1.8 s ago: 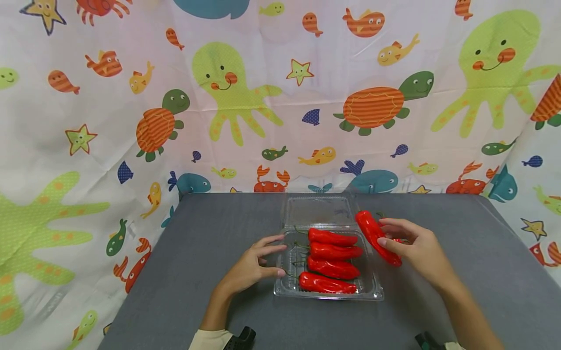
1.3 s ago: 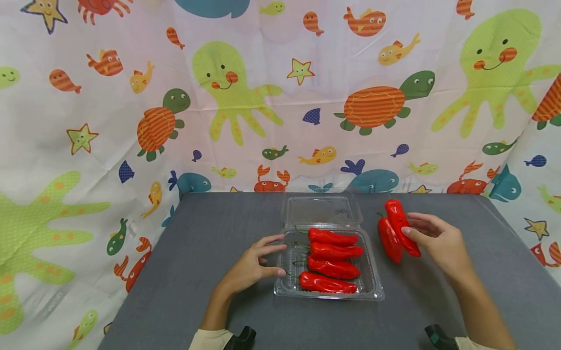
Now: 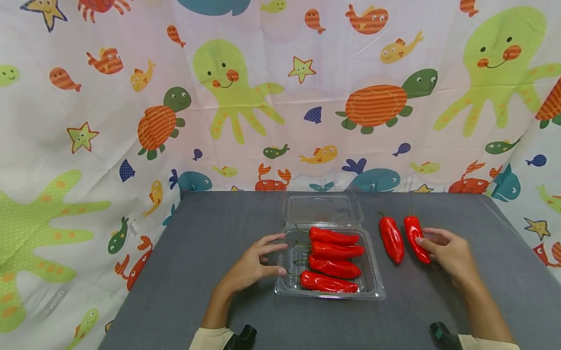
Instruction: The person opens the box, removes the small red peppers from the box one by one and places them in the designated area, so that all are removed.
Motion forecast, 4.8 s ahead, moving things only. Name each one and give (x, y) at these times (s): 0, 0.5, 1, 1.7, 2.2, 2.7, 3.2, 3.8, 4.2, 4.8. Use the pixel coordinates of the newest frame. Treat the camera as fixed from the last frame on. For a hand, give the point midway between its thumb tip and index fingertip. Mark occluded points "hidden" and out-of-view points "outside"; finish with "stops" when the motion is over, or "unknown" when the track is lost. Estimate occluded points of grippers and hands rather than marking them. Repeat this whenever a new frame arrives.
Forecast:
right hand: (420, 233) (419, 235) (421, 237) (418, 226) (406, 218) (375, 228) (345, 249) (327, 269) (325, 273) (324, 274)

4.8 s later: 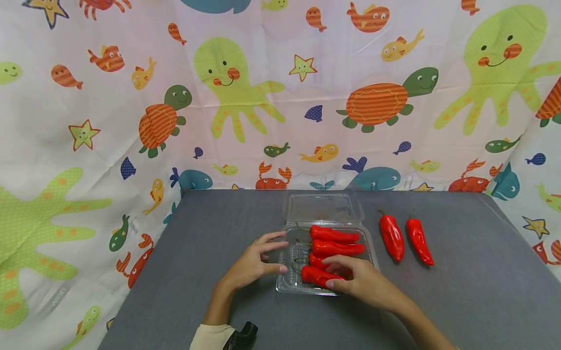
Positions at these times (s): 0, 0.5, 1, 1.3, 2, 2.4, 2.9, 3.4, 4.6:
small red pepper: (325, 279) (327, 280) (326, 279) (328, 275) (339, 256) (366, 242) (403, 223) (428, 222) (441, 239)
right hand: (325, 272) (328, 272) (329, 273) (331, 271) (346, 256) (369, 239) (406, 221) (431, 218) (448, 236)

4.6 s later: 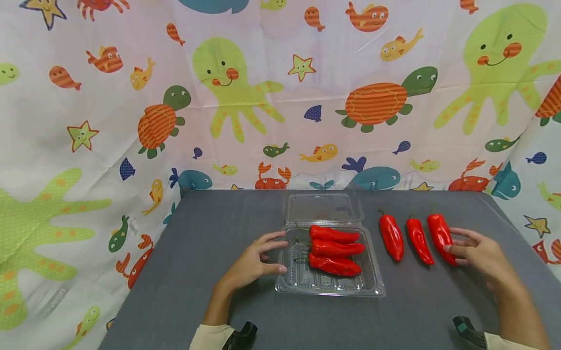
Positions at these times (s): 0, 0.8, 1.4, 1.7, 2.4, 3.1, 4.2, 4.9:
right hand: (447, 236) (446, 238) (452, 231) (446, 223) (418, 216) (394, 220) (343, 240) (335, 246)

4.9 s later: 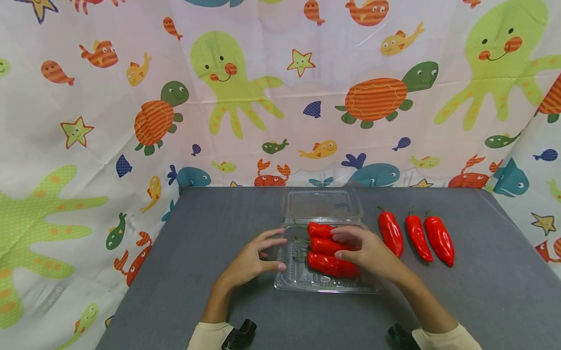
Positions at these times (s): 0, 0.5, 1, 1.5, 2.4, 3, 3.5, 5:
small red pepper: (331, 247) (328, 252) (325, 257) (326, 259) (330, 251) (342, 247) (366, 235) (456, 236)
right hand: (334, 243) (329, 248) (326, 252) (327, 256) (329, 247) (339, 239) (367, 224) (459, 223)

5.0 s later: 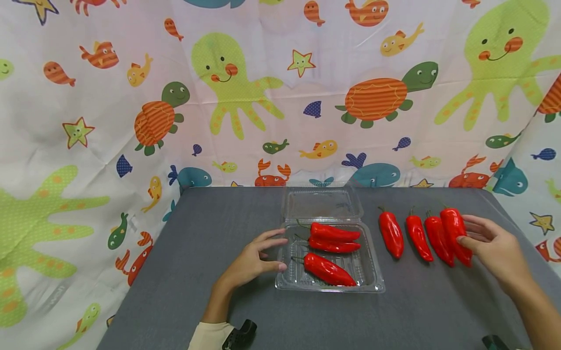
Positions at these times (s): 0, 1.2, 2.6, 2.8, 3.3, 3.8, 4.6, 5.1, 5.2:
small red pepper: (456, 235) (466, 243) stops
right hand: (459, 223) (472, 234) (448, 219) (433, 219) (403, 224) (374, 235) (337, 252) (330, 256) (328, 258)

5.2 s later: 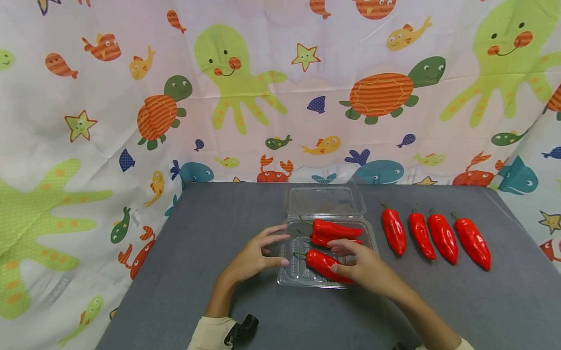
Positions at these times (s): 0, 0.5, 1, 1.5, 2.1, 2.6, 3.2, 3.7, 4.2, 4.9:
small red pepper: (329, 266) (327, 266) (327, 266) (327, 265) (335, 259) (350, 250) (376, 247) (395, 255) (406, 270) (409, 284)
right hand: (330, 255) (326, 259) (326, 262) (327, 261) (336, 254) (350, 241) (377, 235) (397, 241) (408, 255) (409, 267)

